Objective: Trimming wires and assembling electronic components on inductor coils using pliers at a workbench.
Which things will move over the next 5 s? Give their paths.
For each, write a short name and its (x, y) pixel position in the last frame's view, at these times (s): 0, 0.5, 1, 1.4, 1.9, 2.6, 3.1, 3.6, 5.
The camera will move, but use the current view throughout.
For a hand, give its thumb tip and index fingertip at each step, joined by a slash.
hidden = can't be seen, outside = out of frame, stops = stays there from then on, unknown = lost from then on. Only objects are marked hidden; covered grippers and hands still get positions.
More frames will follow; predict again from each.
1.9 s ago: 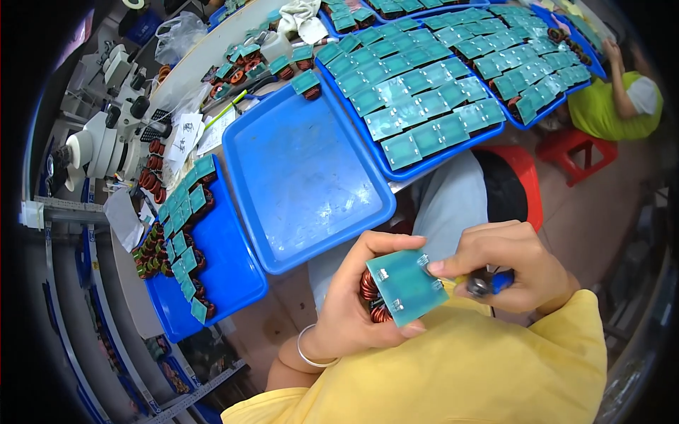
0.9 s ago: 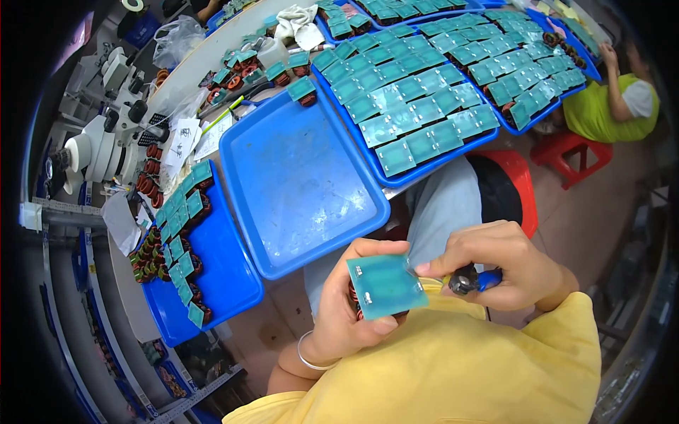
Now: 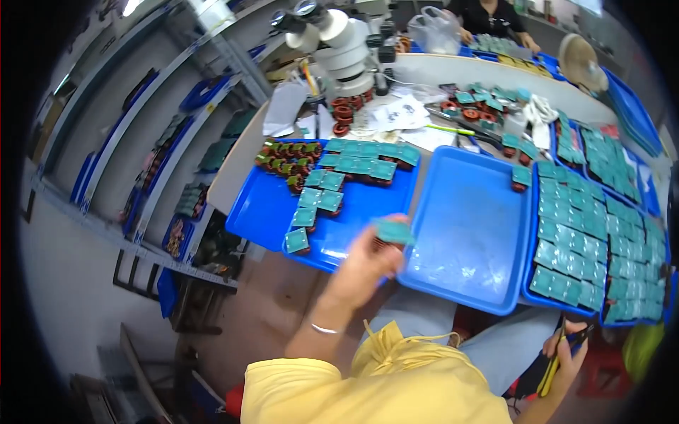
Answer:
copper inductor coil with green board: (393, 234) (319, 205) (281, 190) stops
copper inductor coil with green board: (331, 202) (331, 202) (328, 202) (384, 235) (477, 300) (490, 311) (473, 293) (480, 282) (494, 312)
blue-handled cutting pliers: (575, 339) (550, 323) (568, 245) (572, 230) (560, 274) (558, 298) (553, 246) (555, 256) (555, 256)
yellow utility knife: (552, 368) (534, 354) (563, 270) (569, 263) (579, 248) (579, 248) (579, 248) (588, 221) (557, 333)
left hand: (403, 247)/(403, 221) (273, 201)/(273, 178) (324, 222)/(333, 192) (393, 263)/(385, 202) (459, 316)/(481, 274) (462, 348)/(484, 285) (479, 310)/(484, 278) (497, 306)/(490, 256) (510, 346)/(507, 292)
right hand: (563, 341)/(566, 325) (535, 328)/(540, 312) (562, 252)/(567, 233) (570, 237)/(574, 221) (524, 302)/(523, 267) (493, 335)/(515, 275) (540, 252)/(551, 237) (574, 223)/(584, 220) (518, 358)/(516, 336)

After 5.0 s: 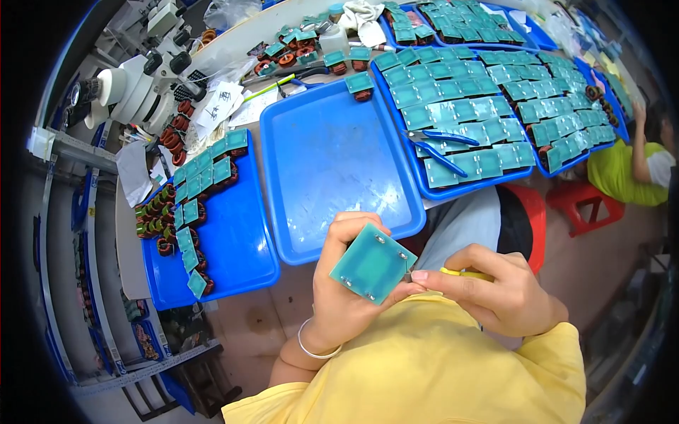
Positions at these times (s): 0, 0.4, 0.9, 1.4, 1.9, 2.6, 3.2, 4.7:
copper inductor coil with green board: (372, 264) (377, 270) (376, 271) (373, 272) (367, 273) (382, 243) (383, 246) (301, 249)
yellow utility knife: (454, 273) (459, 278) (454, 274) (443, 280) (450, 281) (459, 281) hidden (358, 186)
left hand: (423, 288)/(379, 230) (428, 291)/(383, 237) (427, 282)/(380, 239) (425, 290)/(380, 244) (417, 286)/(367, 242) (415, 275)/(391, 219) (419, 267)/(398, 225) (263, 247)/(312, 225)
right hand: (451, 288)/(421, 276) (458, 295)/(427, 283) (453, 289)/(424, 272) (449, 297)/(419, 276) (443, 296)/(411, 272) (449, 284)/(433, 256) (431, 283)/(415, 257) (361, 295)/(357, 290)

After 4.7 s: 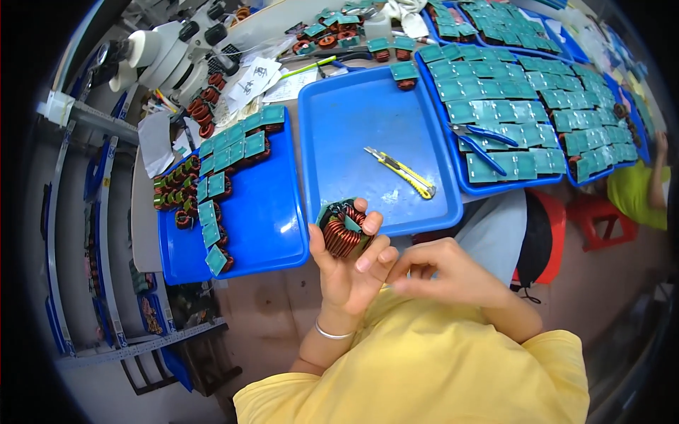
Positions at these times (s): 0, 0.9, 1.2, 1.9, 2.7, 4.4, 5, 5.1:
copper inductor coil with green board: (346, 229) (370, 216) (400, 228) (387, 248) (383, 251) (429, 266) (439, 279) (444, 280)
blue-handled cutting pliers: (480, 142) (480, 142) (480, 142) (470, 140) (493, 245) (487, 287) (494, 295) (497, 295)
left hand: (304, 224)/(360, 205) (332, 207)/(382, 197) (430, 250)/(408, 198) (367, 273)/(410, 219) (360, 296)/(399, 210) (464, 323)/(430, 227) (470, 326)/(449, 238) (473, 324)/(453, 240)
right hand: (399, 283)/(393, 277) (618, 297)/(612, 299) (610, 258)/(609, 264) (468, 152)/(470, 123) (473, 269)/(481, 224) (474, 315)/(496, 266) (483, 317)/(501, 268) (486, 316)/(504, 270)

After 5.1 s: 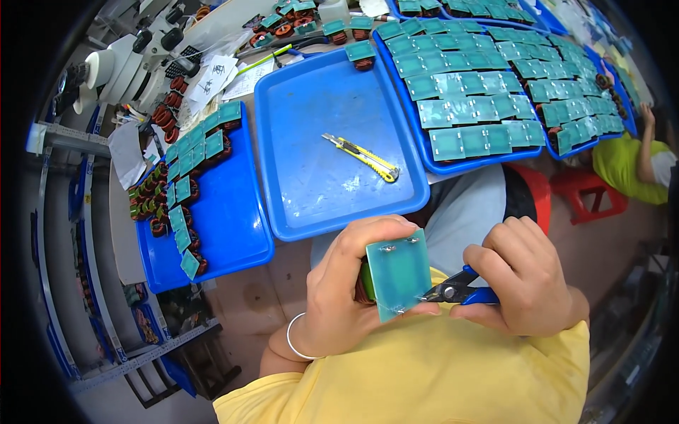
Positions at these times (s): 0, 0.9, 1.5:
copper inductor coil with green board: (397, 275) (426, 242) (396, 253)
blue-handled cutting pliers: (463, 288) (454, 263) hidden
left hand: (438, 320)/(402, 230) (438, 264)/(436, 227) (408, 252)/(398, 257)
right hand: (453, 310)/(470, 258) (436, 276)/(448, 260) (411, 255)/(422, 273)

